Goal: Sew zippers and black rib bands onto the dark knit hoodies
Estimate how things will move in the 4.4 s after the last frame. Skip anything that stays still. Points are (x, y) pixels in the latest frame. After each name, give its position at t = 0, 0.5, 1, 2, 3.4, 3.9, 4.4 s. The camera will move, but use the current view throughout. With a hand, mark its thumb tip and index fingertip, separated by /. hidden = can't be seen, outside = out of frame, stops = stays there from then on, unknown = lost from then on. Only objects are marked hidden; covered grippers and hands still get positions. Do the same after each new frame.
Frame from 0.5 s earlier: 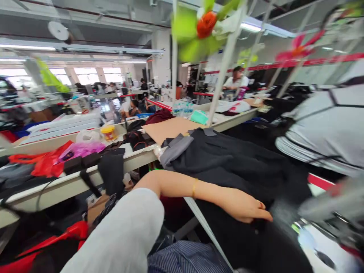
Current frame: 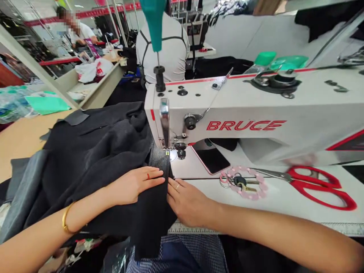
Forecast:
dark knit hoodie: (97, 155) (99, 154) (101, 149) (101, 150) (104, 159) (102, 156) (102, 150)
black rib band: (152, 209) (170, 210) (170, 196) (160, 188) (162, 183) (166, 187) (164, 173)
left hand: (143, 188)/(166, 180) (166, 188)/(174, 176) (163, 173)/(173, 166) (162, 177)/(172, 169) (160, 189)/(165, 173) (159, 187)/(170, 181) (161, 174)/(172, 168)
right hand: (170, 206)/(163, 194) (167, 211)/(160, 197) (165, 187)/(158, 181) (171, 187)/(167, 184) (170, 209)/(163, 196) (170, 205)/(167, 203) (169, 189)/(166, 185)

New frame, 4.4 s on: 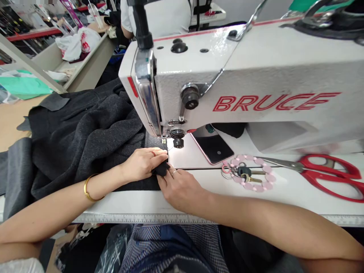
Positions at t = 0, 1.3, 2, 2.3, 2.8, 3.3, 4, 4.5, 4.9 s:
dark knit hoodie: (82, 140) (82, 139) (78, 136) (76, 140) (81, 142) (74, 142) (78, 131) stops
black rib band: (160, 164) (160, 166) (160, 155) (160, 156) (158, 153) (159, 158) (155, 164) (158, 159) (158, 157)
left hand: (156, 164)/(168, 158) (151, 172)/(166, 169) (152, 161)/(165, 158) (160, 166)/(163, 159) (161, 160)/(159, 155) (161, 156)/(161, 153) (157, 154)/(161, 151) (158, 145)/(160, 144) (158, 143)/(159, 144)
right hand: (165, 181)/(161, 176) (172, 157)/(167, 154) (175, 138)/(172, 146) (175, 138)/(172, 147) (167, 146)/(165, 149) (169, 149)/(167, 150) (163, 163)/(163, 160) (166, 157)/(165, 154) (166, 155)/(164, 151)

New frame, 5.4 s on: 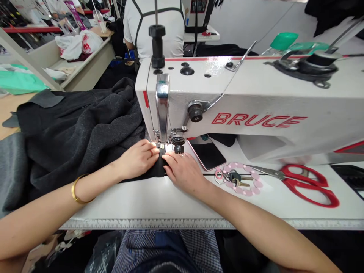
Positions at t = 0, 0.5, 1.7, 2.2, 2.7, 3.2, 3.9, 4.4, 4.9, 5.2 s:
dark knit hoodie: (80, 135) (80, 138) (79, 134) (81, 130) (86, 131) (95, 128) (89, 129) (78, 128) (70, 137) (57, 143)
black rib band: (159, 163) (159, 161) (159, 158) (159, 156) (159, 154) (158, 153) (160, 153) (149, 120) (147, 124) (137, 135)
left hand: (158, 159)/(159, 157) (154, 161)/(161, 154) (156, 159)/(161, 155) (158, 158)/(161, 155) (160, 160)/(159, 162) (161, 162)/(162, 164) (157, 154)/(160, 157) (156, 148)/(157, 151) (144, 147)/(149, 146) (130, 162)/(136, 163)
right hand: (166, 166)/(164, 159) (166, 167)/(167, 170) (167, 169)/(162, 165) (166, 168)/(164, 167) (169, 169)/(165, 170) (167, 170)/(163, 169) (167, 163)/(163, 163) (170, 148)/(166, 155) (168, 150)/(168, 156) (167, 156)/(168, 161)

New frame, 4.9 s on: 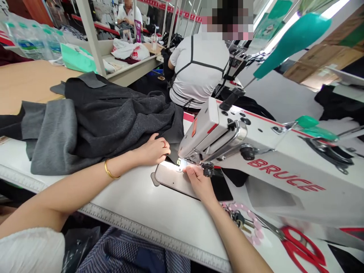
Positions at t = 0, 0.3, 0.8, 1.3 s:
dark knit hoodie: (111, 121) (101, 123) (86, 141) (89, 139)
black rib band: (175, 136) (166, 143) (147, 174) (156, 168)
left hand: (165, 155)/(168, 156) (150, 163)/(154, 167) (103, 209)/(114, 194) (134, 211)/(144, 190)
right hand: (188, 167)/(183, 172) (185, 173)/(183, 177) (141, 230)/(130, 225) (154, 226)/(148, 208)

